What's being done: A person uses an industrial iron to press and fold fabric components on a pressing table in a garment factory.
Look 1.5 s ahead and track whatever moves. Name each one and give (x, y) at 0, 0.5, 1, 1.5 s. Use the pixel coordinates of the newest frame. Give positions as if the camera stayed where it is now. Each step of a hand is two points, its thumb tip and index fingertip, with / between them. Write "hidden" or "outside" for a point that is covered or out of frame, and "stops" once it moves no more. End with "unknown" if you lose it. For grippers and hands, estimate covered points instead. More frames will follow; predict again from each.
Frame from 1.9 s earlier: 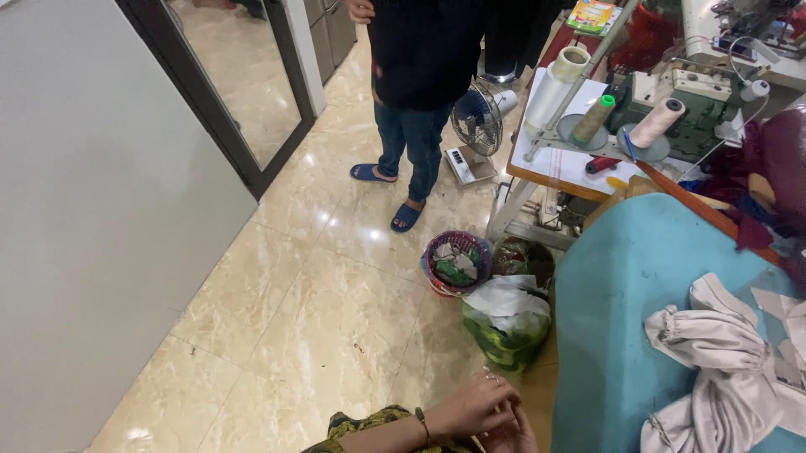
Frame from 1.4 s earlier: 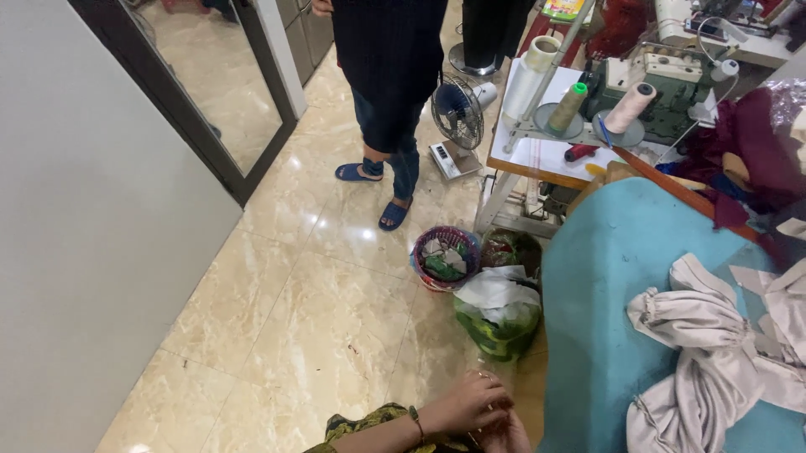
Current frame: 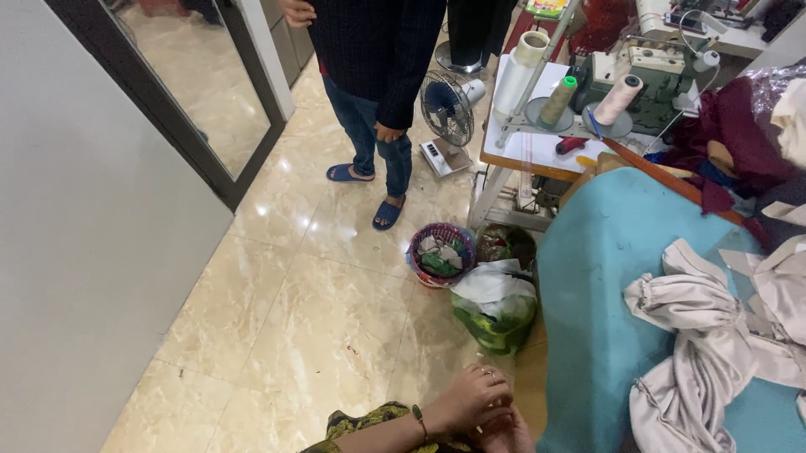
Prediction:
left hand: (514, 410)/(505, 402) (504, 421)/(491, 415) (504, 430)/(503, 429) outside
right hand: (506, 398)/(500, 390) (495, 415)/(487, 395) (500, 427)/(486, 417) outside

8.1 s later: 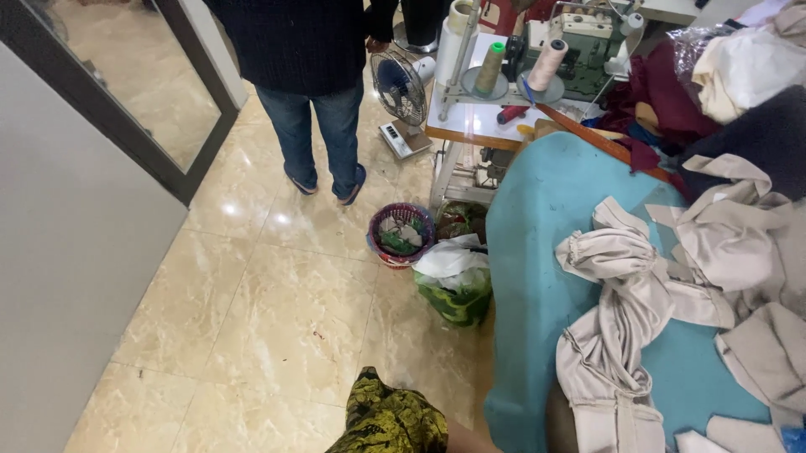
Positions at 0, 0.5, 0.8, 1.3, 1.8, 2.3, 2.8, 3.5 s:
beige long-sleeved garment: (617, 321) (617, 321) (617, 321) (617, 321) (617, 321) (631, 376) (620, 348) (622, 343)

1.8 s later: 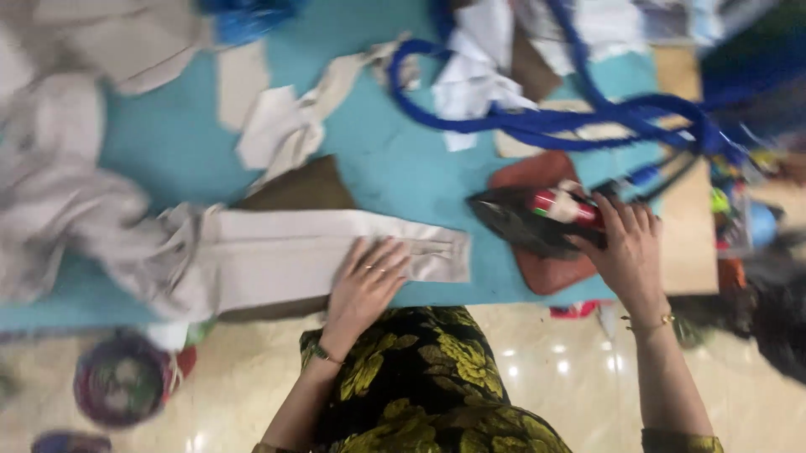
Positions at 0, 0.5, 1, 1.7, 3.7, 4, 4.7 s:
black steam iron with red handle: (552, 220) (534, 235) (265, 269) (275, 267) hidden hidden (294, 242)
beige long-sleeved garment: (176, 252) (169, 251) (153, 241) (139, 248) (45, 323) stops
left hand: (404, 274)/(407, 257) (194, 287)/(187, 273) (183, 249)/(183, 236) (181, 258)/(179, 242) (185, 325)/(193, 312) (185, 322)/(194, 309) (188, 360)/(188, 346)
right hand: (570, 242)/(593, 195) (536, 220)/(545, 184) (242, 262)/(271, 227) (258, 262)/(291, 228) unknown

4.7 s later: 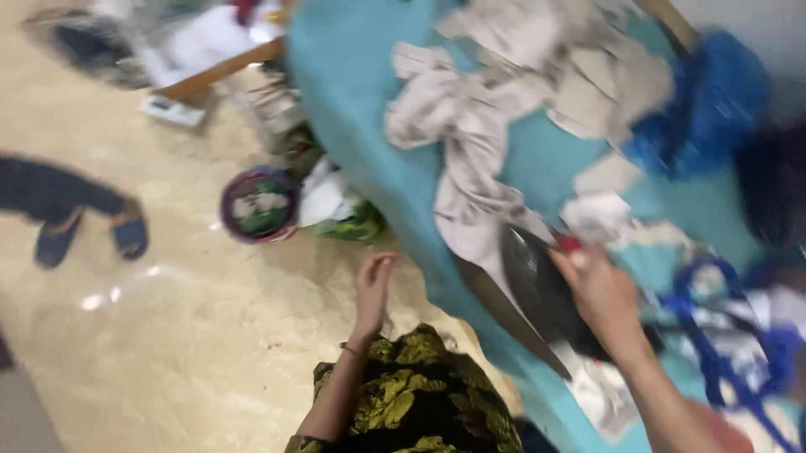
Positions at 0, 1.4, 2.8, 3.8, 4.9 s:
black steam iron with red handle: (564, 289) outside outside outside (612, 344)
beige long-sleeved garment: (476, 195) (494, 197) (472, 174) (469, 174) (458, 161)
left hand: (391, 259)/(397, 252) (530, 234)/(532, 223) (476, 224)/(498, 204) (462, 208)/(469, 192) (439, 164)/(457, 167)
right hand: (549, 255)/(582, 260) outside (580, 335)/(592, 332) outside (572, 343)/(600, 332)

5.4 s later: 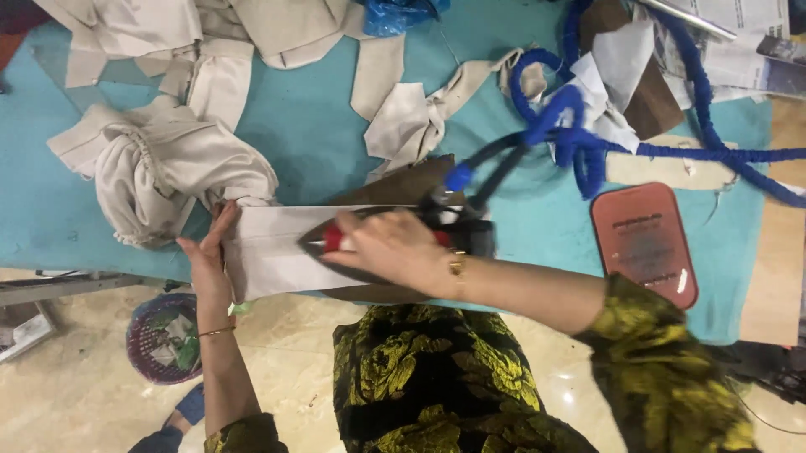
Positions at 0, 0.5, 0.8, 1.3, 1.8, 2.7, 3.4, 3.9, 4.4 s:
black steam iron with red handle: (384, 245) (545, 254) (634, 274) (672, 273) (672, 273) (672, 273) (658, 269) (456, 236) (488, 244)
beige long-sleeved garment: (239, 201) (248, 205) (248, 209) (242, 212) (259, 201) (246, 188) stops
left hand: (178, 237)/(236, 204) (187, 230)/(237, 204) (239, 235)/(239, 216) (229, 244)/(211, 252) (194, 189)/(191, 200) (451, 296)/(445, 244) (445, 296)/(437, 267) (437, 296)/(430, 279) (389, 301)/(388, 288)
right hand: (330, 265)/(346, 228) (524, 248)/(542, 222) (616, 248)/(628, 237) (555, 245)/(557, 228) (511, 200)/(514, 207) (442, 229)/(451, 197) (648, 266)/(659, 232) (430, 244)/(441, 213) (465, 247)/(478, 220)

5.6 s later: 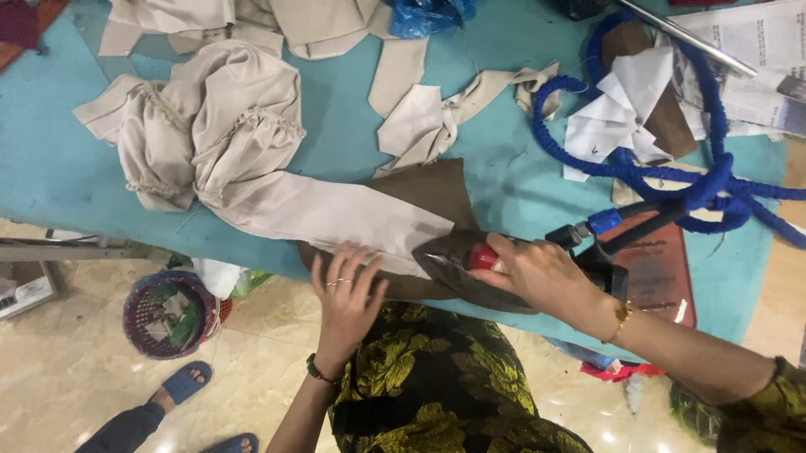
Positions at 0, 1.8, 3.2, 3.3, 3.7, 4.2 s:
black steam iron with red handle: (504, 268) (652, 286) stops
beige long-sleeved garment: (258, 164) (330, 130) (391, 155) (397, 166) (417, 164) (417, 163)
left hand: (386, 278)/(383, 259) (200, 194)/(131, 187) (354, 221)/(358, 220) (347, 203)/(358, 205) (437, 208)/(419, 180) (477, 197)/(469, 188)
right hand: (479, 281)/(495, 252) (650, 197)/(637, 160) (464, 141)/(491, 88) (439, 191)/(451, 144) (445, 227)/(452, 201) (485, 205)/(481, 185)

